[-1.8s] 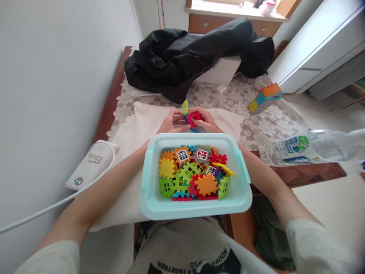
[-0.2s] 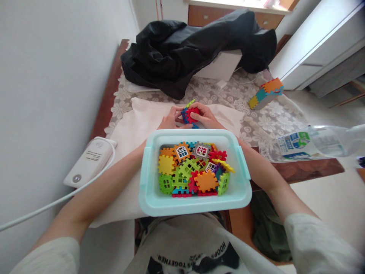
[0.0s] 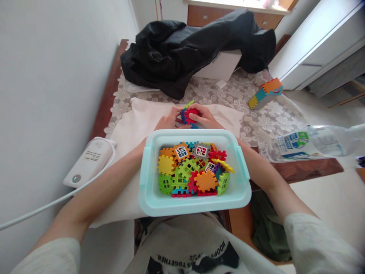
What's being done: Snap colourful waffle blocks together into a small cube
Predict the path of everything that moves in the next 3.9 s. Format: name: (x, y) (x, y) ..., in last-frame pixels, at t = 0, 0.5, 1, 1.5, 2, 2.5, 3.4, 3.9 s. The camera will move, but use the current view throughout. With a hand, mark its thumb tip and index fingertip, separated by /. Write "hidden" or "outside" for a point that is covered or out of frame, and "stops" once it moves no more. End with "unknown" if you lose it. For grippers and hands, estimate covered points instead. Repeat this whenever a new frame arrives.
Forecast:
left hand: (191, 127)/(185, 112) (184, 122)/(183, 110) (191, 126)/(189, 109) (188, 127)/(191, 111) stops
right hand: (188, 116)/(186, 113) (187, 116)/(186, 114) (186, 117)/(186, 117) (188, 118)/(185, 115) (189, 117)/(189, 118) (186, 117)/(190, 120) (184, 117)/(186, 117) (183, 116)/(183, 114)

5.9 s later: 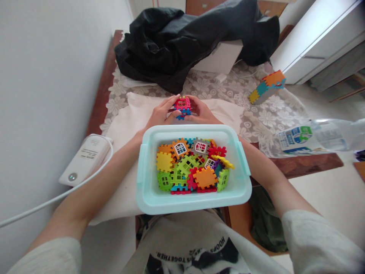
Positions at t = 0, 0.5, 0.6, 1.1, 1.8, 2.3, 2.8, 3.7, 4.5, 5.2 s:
left hand: (181, 114)/(182, 95) (181, 115)/(181, 97) (181, 114)/(181, 96) (179, 113)/(178, 93) (181, 118)/(179, 102) (184, 117)/(182, 104) (184, 119)/(182, 106) (183, 116)/(177, 102) (185, 117)/(176, 97) (184, 124)/(177, 108)
right hand: (181, 121)/(179, 99) (180, 121)/(180, 100) (180, 120)/(179, 100) (182, 117)/(181, 99) (185, 116)/(182, 98) (184, 119)/(179, 105) (182, 118)/(179, 105) (182, 119)/(180, 100) (184, 116)/(182, 100) (184, 120)/(182, 110)

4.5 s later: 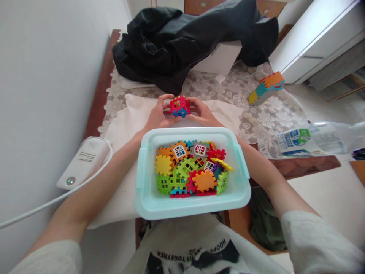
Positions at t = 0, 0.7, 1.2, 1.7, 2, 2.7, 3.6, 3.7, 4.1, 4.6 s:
red, blue and green waffle block cube: (180, 107) (178, 115) (180, 115) (178, 117) (179, 118) (180, 112) (179, 114) (180, 114) (180, 110) (182, 111)
left hand: (184, 120)/(175, 99) (184, 126)/(176, 110) (186, 126)/(182, 105) (185, 129)/(184, 103) (185, 129)/(186, 106) (186, 124)/(180, 103) (186, 124)/(183, 104) (186, 125)/(184, 104) (183, 120)/(177, 99) (185, 122)/(178, 103)
right hand: (183, 118)/(181, 101) (183, 123)/(181, 112) (184, 118)/(181, 109) (183, 126)/(176, 106) (184, 124)/(178, 119) (184, 117)/(180, 115) (182, 120)/(179, 115) (182, 120)/(179, 112) (183, 120)/(181, 103) (183, 120)/(179, 104)

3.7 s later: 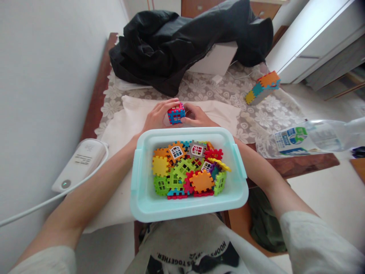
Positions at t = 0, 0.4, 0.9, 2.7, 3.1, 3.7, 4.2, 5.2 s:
left hand: (183, 125)/(180, 104) (180, 121)/(174, 100) (182, 123)/(175, 104) (182, 124)/(173, 103) (182, 129)/(175, 106) (182, 119)/(171, 104) (179, 117)/(173, 105) (184, 123)/(178, 109)
right hand: (179, 121)/(176, 113) (180, 121)/(178, 103) (179, 120)/(176, 104) (180, 125)/(171, 101) (178, 127)/(172, 105) (182, 114)/(176, 103) (182, 117)/(176, 103) (182, 122)/(172, 104)

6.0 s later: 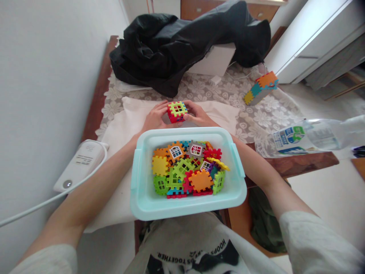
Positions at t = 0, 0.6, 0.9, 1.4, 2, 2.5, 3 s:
left hand: (183, 123)/(177, 109) (182, 120)/(174, 110) (180, 119)/(174, 111) (185, 123)/(175, 110) (178, 117)/(174, 108) (182, 121)/(174, 109) (181, 125)/(176, 109)
right hand: (182, 118)/(176, 107) (182, 115)/(177, 110) (180, 118)/(176, 105) (183, 115)/(179, 104) (177, 123)/(173, 111) (180, 116)/(178, 105) (177, 124)/(176, 109)

